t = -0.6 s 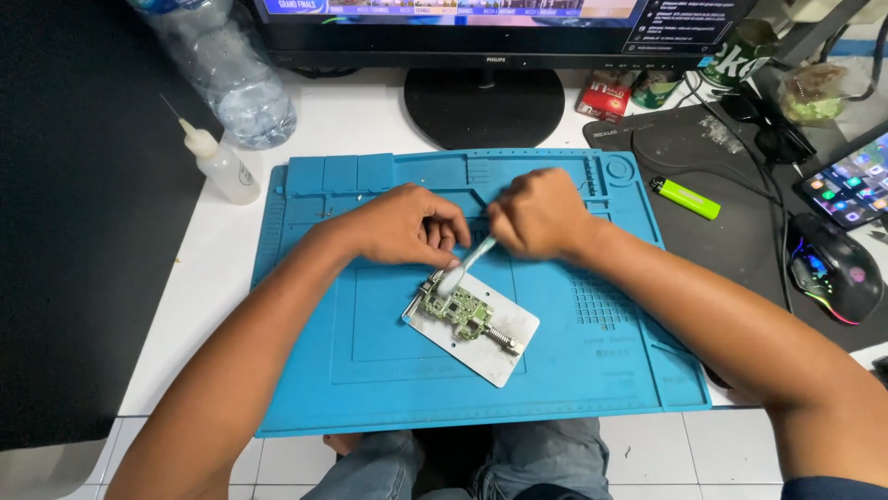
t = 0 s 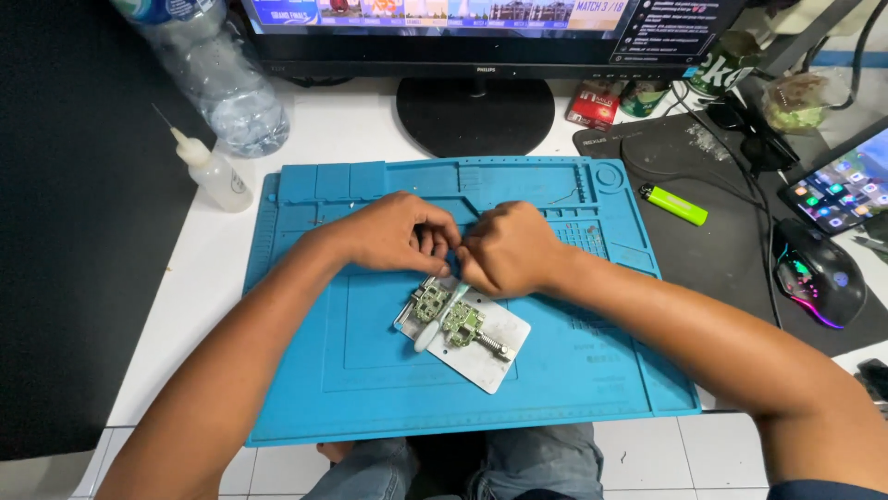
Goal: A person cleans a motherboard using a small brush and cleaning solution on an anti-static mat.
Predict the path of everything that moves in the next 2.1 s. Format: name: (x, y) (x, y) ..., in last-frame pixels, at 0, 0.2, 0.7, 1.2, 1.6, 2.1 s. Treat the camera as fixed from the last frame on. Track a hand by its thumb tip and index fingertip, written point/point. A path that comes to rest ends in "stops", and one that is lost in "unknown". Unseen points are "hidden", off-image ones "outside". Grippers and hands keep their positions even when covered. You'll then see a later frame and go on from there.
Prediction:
light blue toothbrush: (447, 307) (464, 259) (451, 295) (457, 283) stops
right hand: (457, 256)/(493, 265) (482, 214)/(517, 232) (463, 244)/(498, 257) (468, 238)/(502, 246) (471, 233)/(506, 240) (476, 235)/(512, 245)

